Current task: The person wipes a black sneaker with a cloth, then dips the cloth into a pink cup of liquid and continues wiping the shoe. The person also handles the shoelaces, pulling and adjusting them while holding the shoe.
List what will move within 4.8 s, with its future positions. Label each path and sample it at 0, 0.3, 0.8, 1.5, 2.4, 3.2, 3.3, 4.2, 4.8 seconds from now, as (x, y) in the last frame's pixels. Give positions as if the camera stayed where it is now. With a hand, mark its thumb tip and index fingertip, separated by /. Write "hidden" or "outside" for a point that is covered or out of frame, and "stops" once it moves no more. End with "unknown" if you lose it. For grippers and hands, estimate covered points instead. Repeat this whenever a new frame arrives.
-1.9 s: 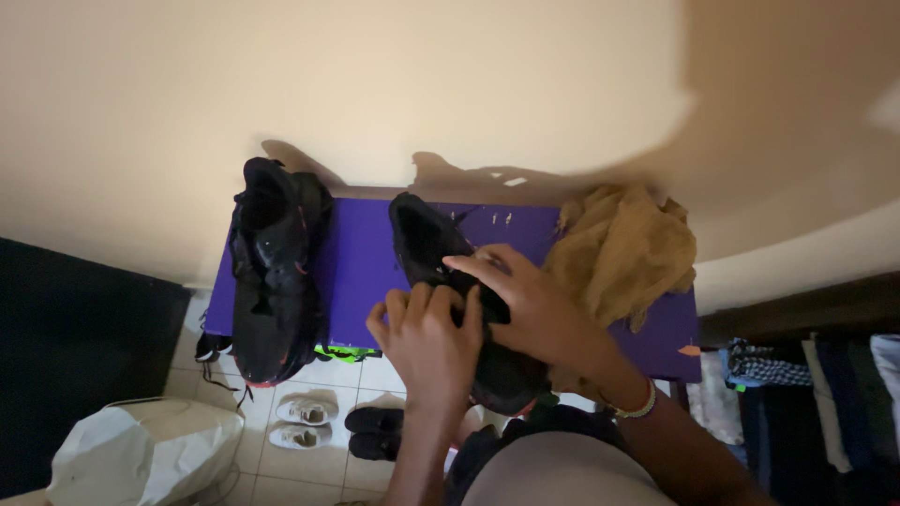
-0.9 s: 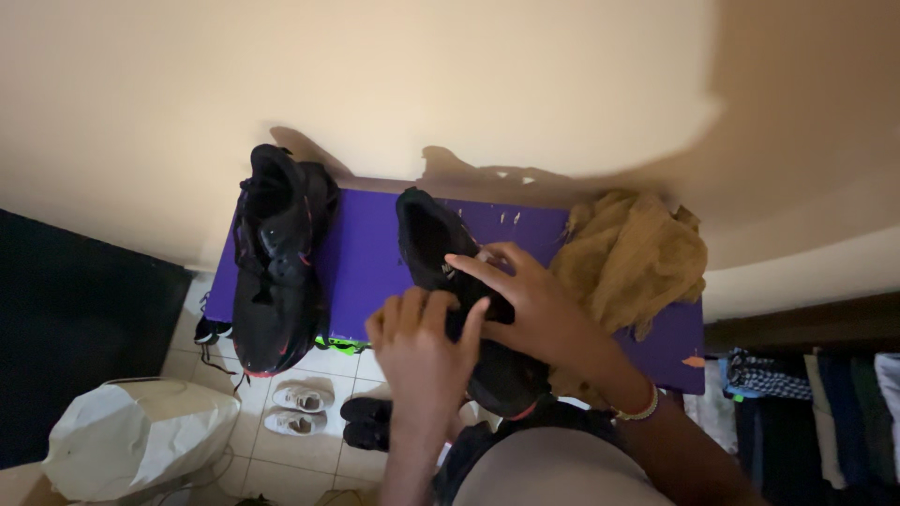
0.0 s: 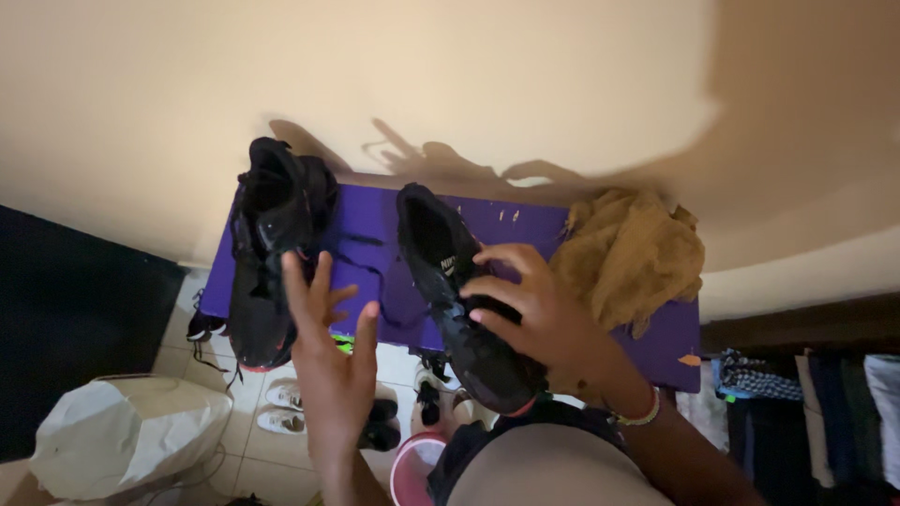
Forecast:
black shoelace: (382, 302) (357, 269) (451, 302) (489, 301) (495, 301) (470, 296) (467, 296) (465, 300) (484, 288)
left hand: (373, 305)/(323, 261) (445, 316)/(425, 267) (441, 296)/(431, 293) (436, 297)/(431, 287) (450, 292)/(438, 293) (454, 290)/(442, 292) (454, 290)/(442, 292) (451, 289)/(438, 291) (446, 288)/(434, 289)
right hand: (474, 318)/(464, 290) (473, 318)/(469, 302) (475, 315)/(459, 296) (490, 287)/(496, 275) (509, 288)/(489, 262) (497, 303)/(475, 286) (477, 308)/(468, 296) (474, 307)/(474, 297) (492, 292)/(480, 274)

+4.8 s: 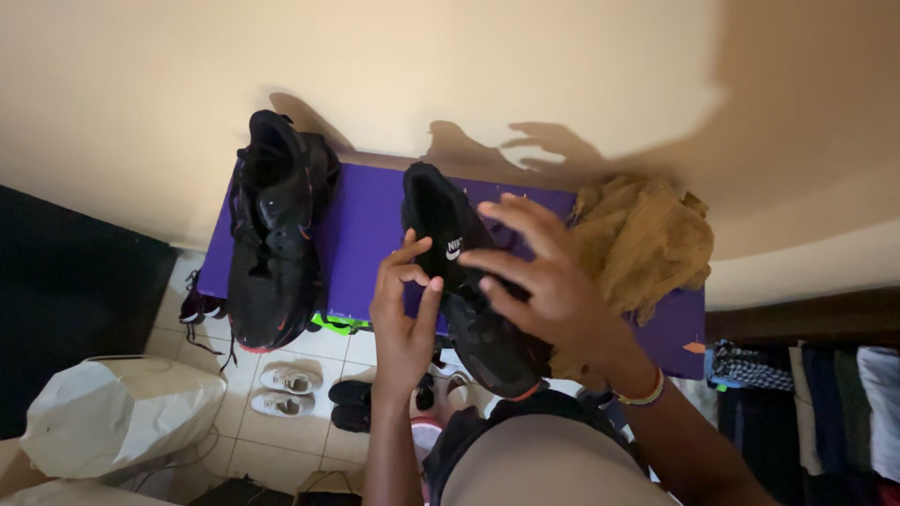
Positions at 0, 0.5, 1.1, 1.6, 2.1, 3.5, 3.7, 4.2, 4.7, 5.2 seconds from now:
black shoelace: (475, 277) (519, 227) (510, 238) (510, 238) (457, 296) (471, 282) (474, 282) (407, 298) (466, 282) (468, 282)
left hand: (437, 277)/(424, 279) (437, 274)/(429, 275) (436, 294)/(453, 267) (456, 288)/(450, 278) (452, 289)/(448, 283) (477, 289)/(454, 268) (476, 281)/(466, 277) (423, 302)/(408, 286) (461, 289)/(458, 286) (471, 287)/(454, 281)
right hand: (484, 281)/(471, 262) (529, 228)/(535, 214) (469, 300)/(484, 287) (472, 362)/(490, 344) (473, 295)/(474, 256) (487, 282)/(484, 233) (485, 286)/(480, 239) (484, 284)/(476, 242) stops

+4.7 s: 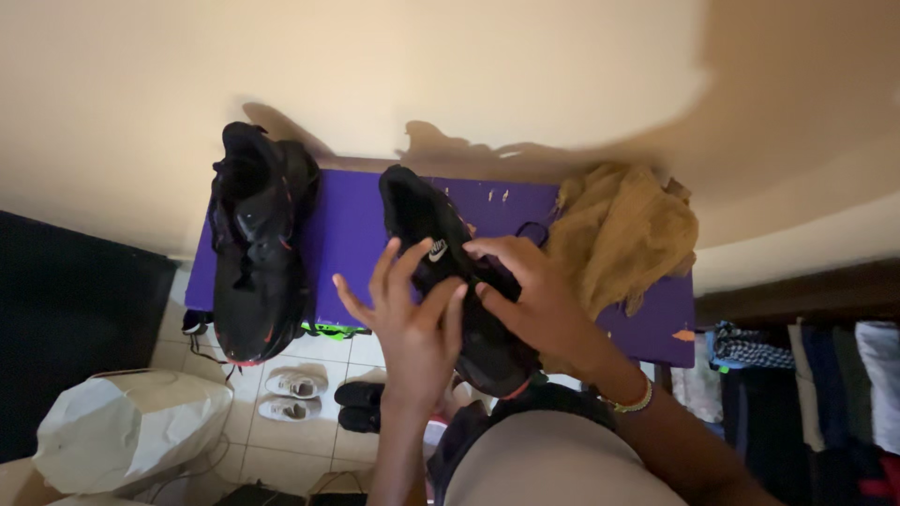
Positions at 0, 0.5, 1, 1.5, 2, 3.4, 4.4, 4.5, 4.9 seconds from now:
black shoelace: (465, 285) (467, 285) (422, 301) (395, 288) (344, 249) (456, 299) (474, 307) (500, 307) (451, 303)
left hand: (461, 292)/(458, 289) (470, 290)/(454, 284) (421, 305)/(422, 305) (376, 275)/(321, 234) (468, 310)/(430, 286) (475, 312)/(436, 275) (477, 320)/(441, 264) (478, 323)/(441, 266) (466, 316)/(442, 265)
right hand: (481, 288)/(471, 246) (479, 287)/(469, 246) (484, 287)/(474, 246) (481, 289)/(471, 281) (474, 294)/(470, 277) (464, 316)/(473, 302) (493, 311)/(500, 303) (506, 311)/(513, 304) (454, 308)/(466, 291)

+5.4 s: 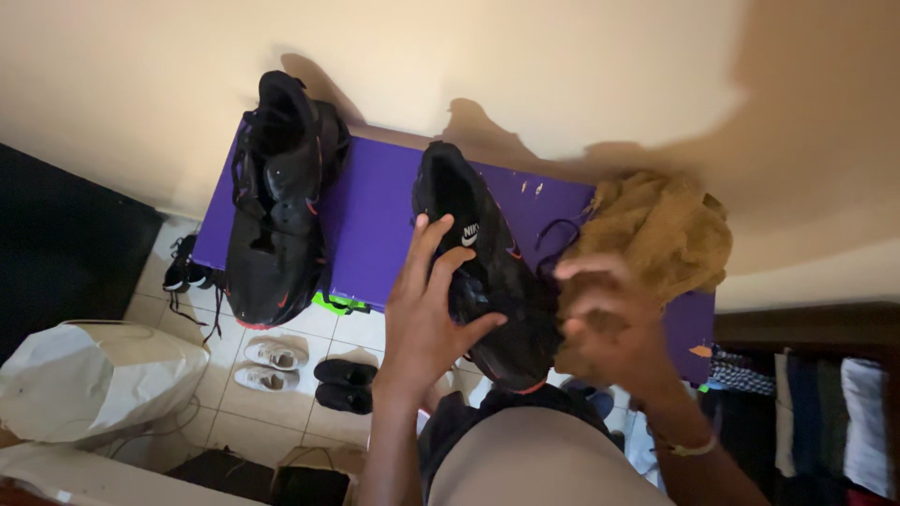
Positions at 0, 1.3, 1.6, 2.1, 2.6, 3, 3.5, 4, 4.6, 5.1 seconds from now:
black Nike sneaker: (480, 268) (485, 273) (485, 274) (481, 274) (486, 274) (495, 272) (484, 269) (509, 263) (500, 292) (501, 305)
black shoelace: (537, 311) (488, 301) (529, 307) (477, 306) (553, 302) (592, 280) (508, 297) (413, 315) (400, 295) (416, 324)
left hand: (500, 320)/(470, 258) (498, 319)/(470, 233) (507, 326)/(469, 234) (494, 319)/(468, 236) (506, 330)/(469, 235) (506, 310)/(480, 264) (507, 308)/(503, 287) (405, 291)/(370, 266) (390, 385)/(342, 315) (450, 353)/(412, 316)
right hand: (561, 320)/(576, 320) (489, 312)/(503, 294) (538, 312)/(549, 308) (476, 320)/(492, 299) (560, 324)/(569, 320) (632, 269)/(647, 253) (519, 311)/(534, 311) (586, 374)/(572, 370) (538, 328)/(523, 314) (547, 347)/(530, 323)

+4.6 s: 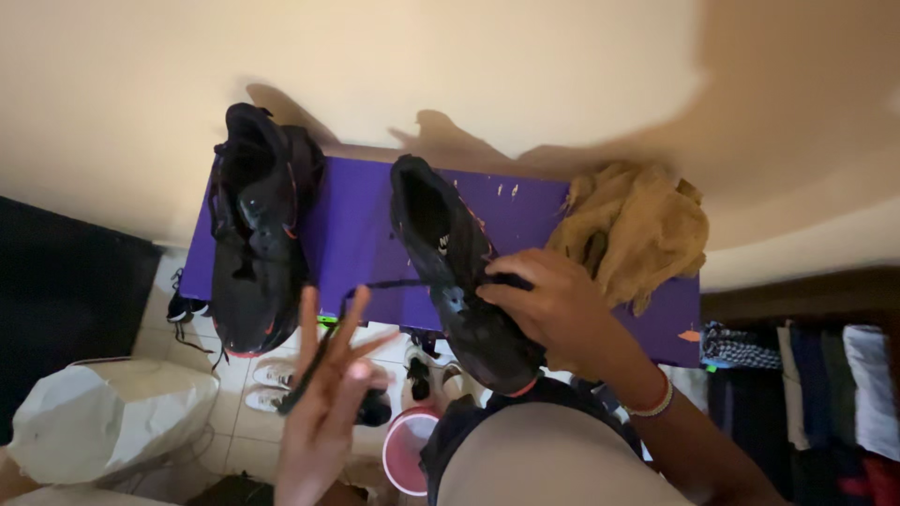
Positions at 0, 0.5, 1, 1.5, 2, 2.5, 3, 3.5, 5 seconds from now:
black shoelace: (368, 287) (391, 314) (490, 293) (473, 296) (477, 301) (478, 298) (494, 321) (475, 299) (482, 291)
left hand: (356, 374)/(310, 310) (424, 340)/(388, 306) (524, 359)/(477, 266) (516, 354)/(446, 259) (514, 354)/(450, 255) (516, 357)/(451, 257) (515, 355)/(447, 256) (514, 359)/(426, 255) (516, 360)/(431, 255)
right hand: (501, 309)/(484, 296) (510, 327)/(491, 304) (496, 312)/(490, 296) (509, 305)/(483, 290) (502, 314)/(493, 302) (517, 306)/(487, 293) (511, 332)/(499, 320) (508, 311)/(487, 298) (483, 296)/(503, 286)

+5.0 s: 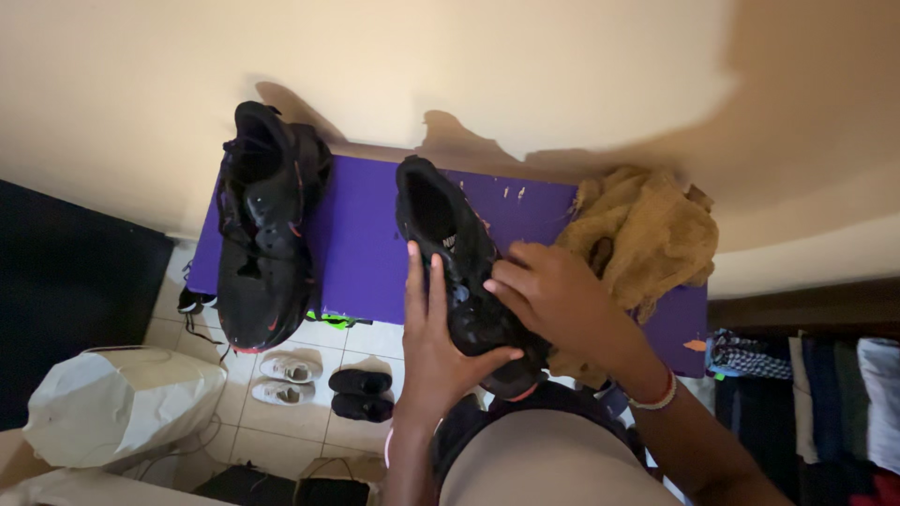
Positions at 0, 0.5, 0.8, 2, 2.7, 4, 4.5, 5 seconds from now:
black Nike sneaker: (465, 278) (465, 275) (467, 276) (470, 278) (473, 265) (459, 266) (477, 266) (503, 268)
black shoelace: (485, 287) (523, 291) (482, 295) (550, 267) (509, 329) (366, 238) (540, 279) (407, 121)
left hand: (519, 357)/(433, 251) (518, 356)/(432, 250) (519, 357)/(436, 251) (523, 361)/(437, 251) (510, 374)/(479, 361) (323, 237)/(319, 232) (326, 213)/(318, 209) (411, 149)/(404, 135)
right hand: (486, 292)/(506, 282) (519, 287)/(536, 259) (490, 296)/(479, 261) (555, 277)/(569, 273) (528, 365)/(551, 345) (527, 331)/(535, 335) (805, 255)/(763, 293) (680, 421)/(659, 429)

